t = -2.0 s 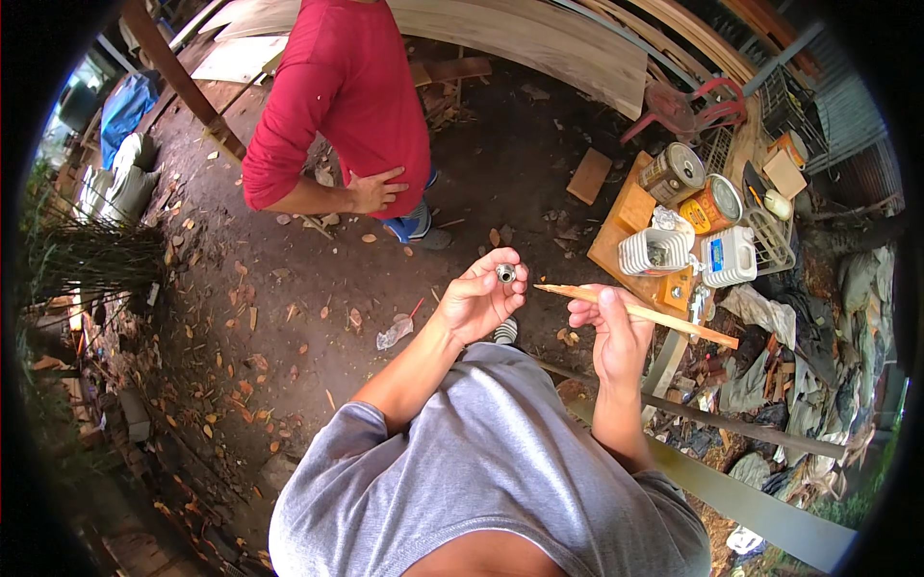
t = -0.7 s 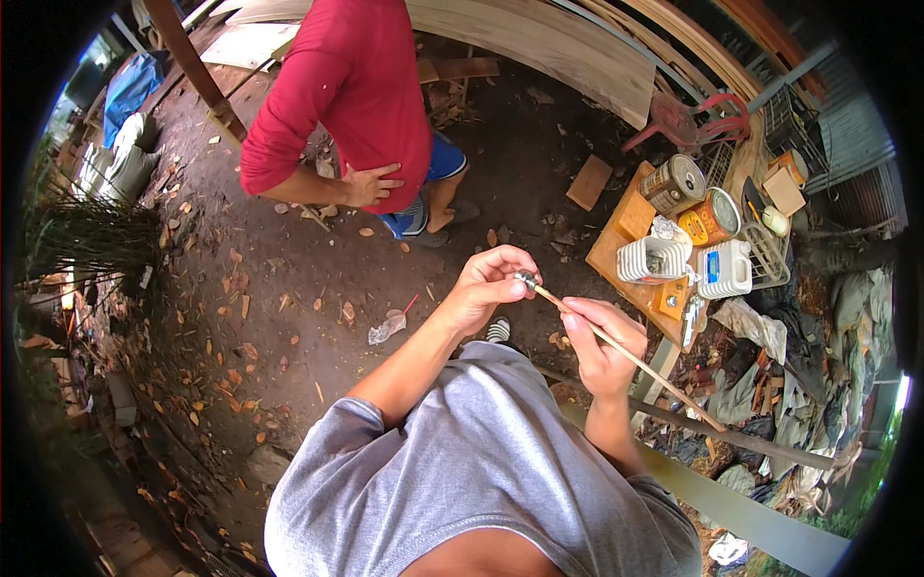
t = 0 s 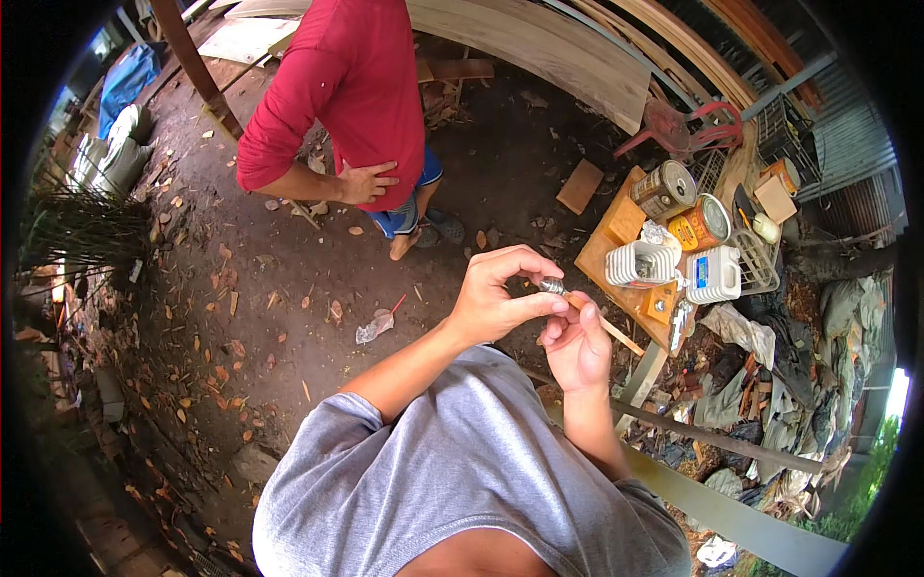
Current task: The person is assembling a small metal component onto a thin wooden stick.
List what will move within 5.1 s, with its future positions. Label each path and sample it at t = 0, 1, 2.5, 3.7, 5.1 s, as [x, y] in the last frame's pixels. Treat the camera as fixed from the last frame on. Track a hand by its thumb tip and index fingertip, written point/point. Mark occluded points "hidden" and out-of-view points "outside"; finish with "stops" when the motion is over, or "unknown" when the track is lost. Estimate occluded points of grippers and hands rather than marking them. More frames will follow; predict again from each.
small silver metal nozzle: [552, 286] [547, 279] [525, 289] [514, 258] [575, 344]
thin pointed wooden stick: [603, 323] [600, 319] hidden [642, 354] [669, 415]
left hand: [560, 303]/[556, 275] [548, 288]/[550, 263] [524, 293]/[523, 279] [505, 264]/[522, 246] [565, 340]/[583, 333]

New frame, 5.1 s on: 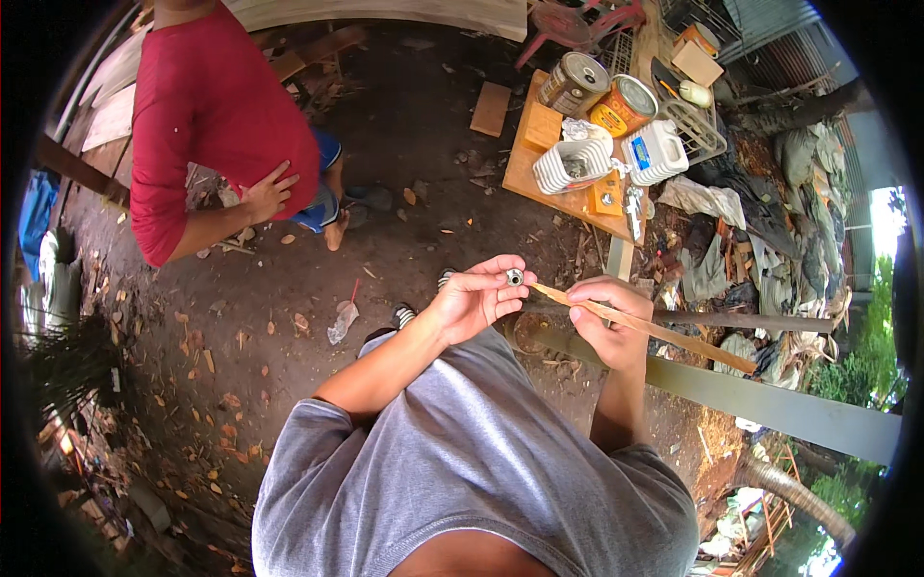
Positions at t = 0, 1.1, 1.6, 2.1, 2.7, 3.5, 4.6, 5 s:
small silver metal nozzle: [514, 277] [564, 258] [589, 261] [589, 266] [595, 277] [590, 269] [556, 269] [558, 270]
thin pointed wooden stick: [644, 326] [689, 340] [702, 351] [695, 353] [676, 366] [660, 346] [623, 291] [610, 296]
left hand: [501, 277]/[520, 262] [550, 256]/[570, 243] [575, 258]/[594, 245] [579, 261]/[596, 250] [593, 284]/[604, 270] [590, 276]/[598, 261] [569, 279]/[563, 253] [574, 286]/[569, 258]
right hand: [575, 307]/[576, 296] [626, 311]/[630, 296] [641, 315]/[643, 301] [632, 312]/[636, 299] [623, 318]/[624, 308] [614, 307]/[621, 293] [595, 285]/[596, 274] [589, 292]/[597, 273]

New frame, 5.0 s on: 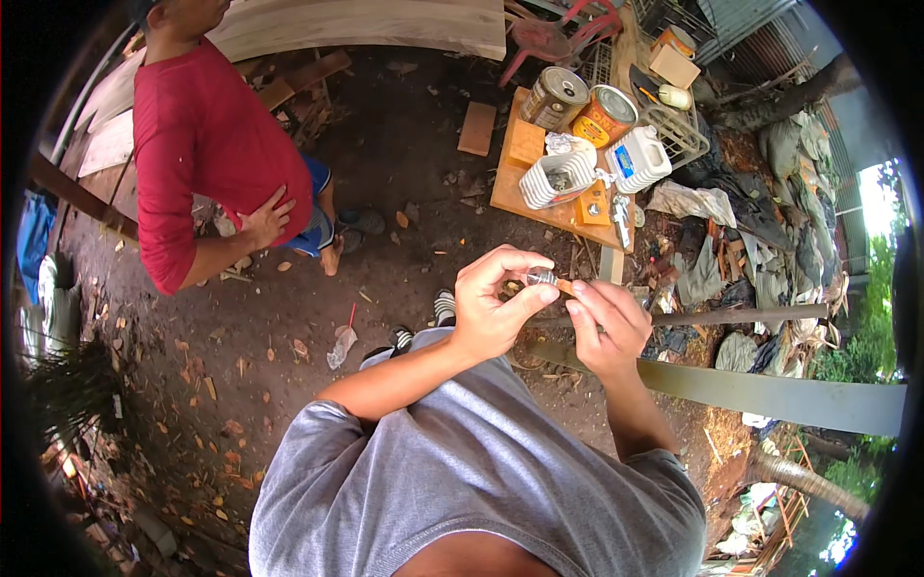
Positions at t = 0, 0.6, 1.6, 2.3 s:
small silver metal nozzle: [540, 277] [543, 283] [512, 258] [512, 260]
thin pointed wooden stick: [592, 299] [577, 298] [568, 299] [592, 303]
left hand: [556, 291]/[549, 265] [558, 295]/[553, 268] [493, 245]/[523, 245] [495, 248]/[524, 249]
right hand: [572, 297]/[578, 278] [581, 301]/[569, 284] [579, 301]/[559, 304] [602, 278]/[595, 259]

